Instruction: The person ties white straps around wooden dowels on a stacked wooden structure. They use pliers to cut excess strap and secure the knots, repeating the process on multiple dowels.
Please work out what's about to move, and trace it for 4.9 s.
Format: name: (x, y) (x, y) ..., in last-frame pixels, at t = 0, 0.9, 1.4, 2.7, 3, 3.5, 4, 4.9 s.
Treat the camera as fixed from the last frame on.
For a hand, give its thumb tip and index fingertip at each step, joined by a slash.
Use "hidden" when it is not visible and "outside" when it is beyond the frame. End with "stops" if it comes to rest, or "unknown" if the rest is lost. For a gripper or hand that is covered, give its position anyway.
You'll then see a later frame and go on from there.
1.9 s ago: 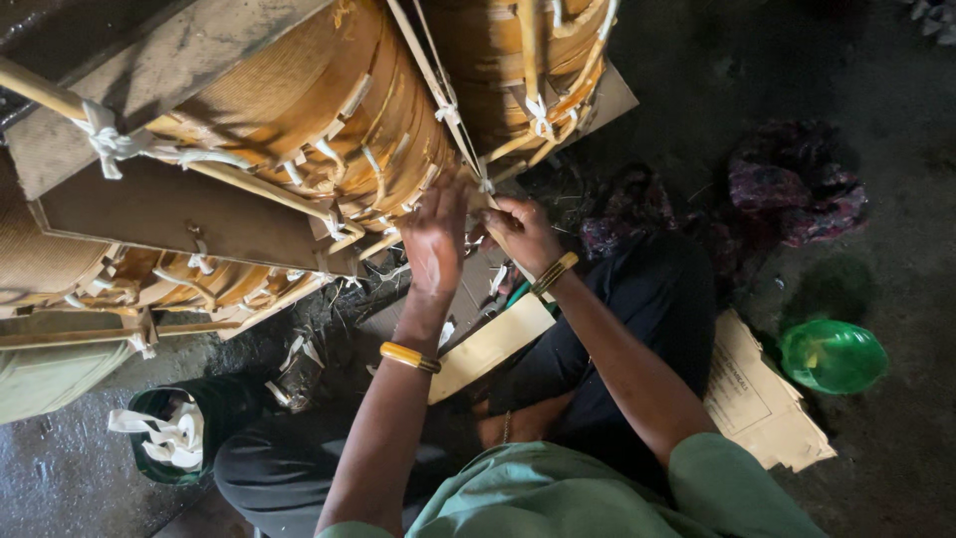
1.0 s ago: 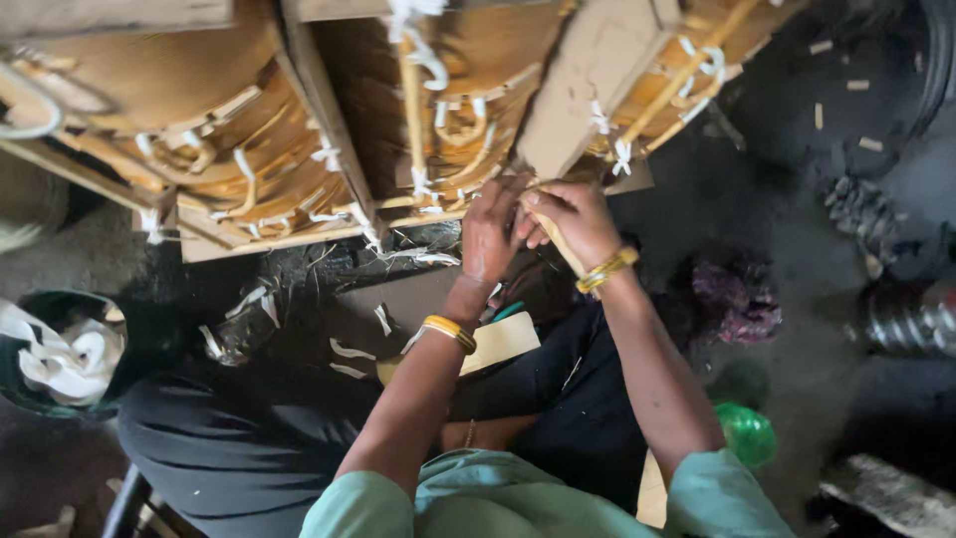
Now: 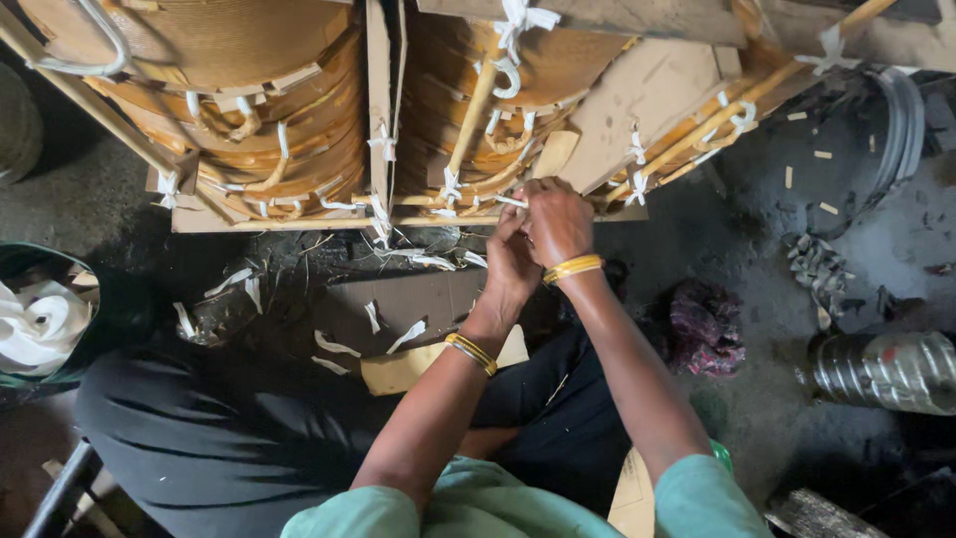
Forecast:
tan paper strip: (554, 155) (532, 217) (504, 222) (548, 155) (532, 222) (524, 198) (521, 207) (515, 223)
left hand: (522, 214)/(522, 189) (542, 232)/(525, 222) (509, 201)/(530, 208) (529, 212)/(536, 211) (541, 222)/(532, 232) (512, 208)/(524, 199) (528, 182)/(526, 178) (517, 194)/(523, 205)
right hand: (532, 216)/(527, 197) (548, 206)/(537, 182) (544, 207)/(540, 190) (536, 211)/(539, 188) (544, 204)/(532, 197) (538, 196)/(536, 194) (539, 207)/(533, 193) (547, 220)/(530, 204)

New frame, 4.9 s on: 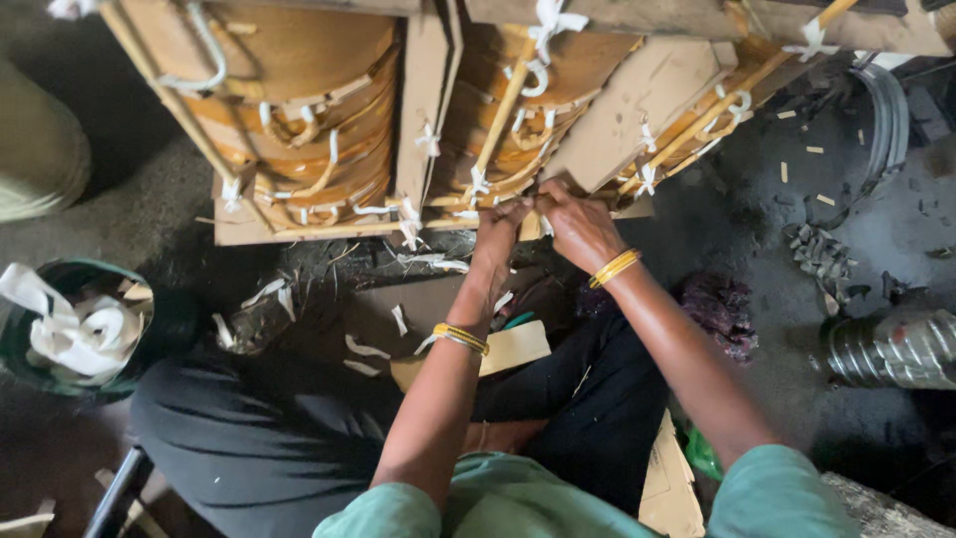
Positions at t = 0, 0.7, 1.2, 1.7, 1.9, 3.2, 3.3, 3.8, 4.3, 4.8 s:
tan paper strip: (530, 224) (543, 212) (538, 217) (537, 216) (537, 214) hidden hidden (556, 193) (550, 210) (545, 225)
left hand: (531, 197)/(536, 208) (530, 214)/(539, 199) (532, 204)/(535, 212) (530, 204)/(534, 210) (532, 201)/(537, 209) (545, 216)/(541, 192) (545, 207)/(541, 188) (548, 198)/(543, 197) (537, 206)/(540, 192) (556, 185)/(536, 194)
right hand: (560, 219)/(543, 205) (559, 243)/(559, 225) (689, 354)/(704, 354) (700, 432)/(732, 428) (709, 422)/(729, 436) (555, 202)/(554, 200) (554, 200)/(551, 196) (565, 234)/(558, 227) (551, 212)/(552, 191) (559, 239)/(565, 230)

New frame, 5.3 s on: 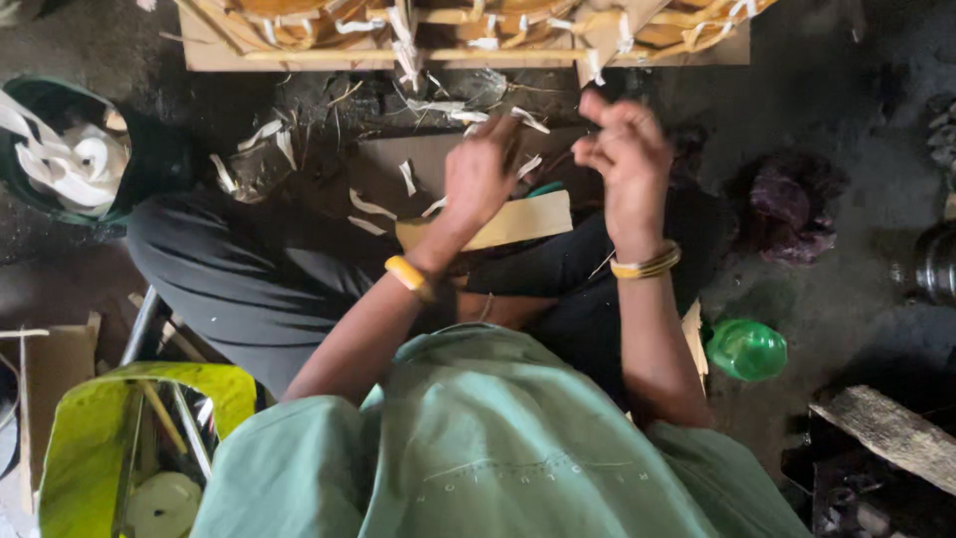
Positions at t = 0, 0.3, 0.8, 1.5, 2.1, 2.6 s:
tan paper strip: (499, 223) (509, 219) (622, 237) (639, 293) (627, 303) (596, 254)
left hand: (521, 145)/(522, 117) (483, 237)/(487, 193) (530, 199)/(539, 191) (549, 247)/(559, 254) (583, 271)/(590, 271) (496, 259)/(505, 252)
right hand: (604, 136)/(612, 117) (553, 205)/(562, 191) (696, 271)/(701, 256) (707, 335)/(695, 325) (652, 324)/(658, 325) (724, 346)/(746, 338)

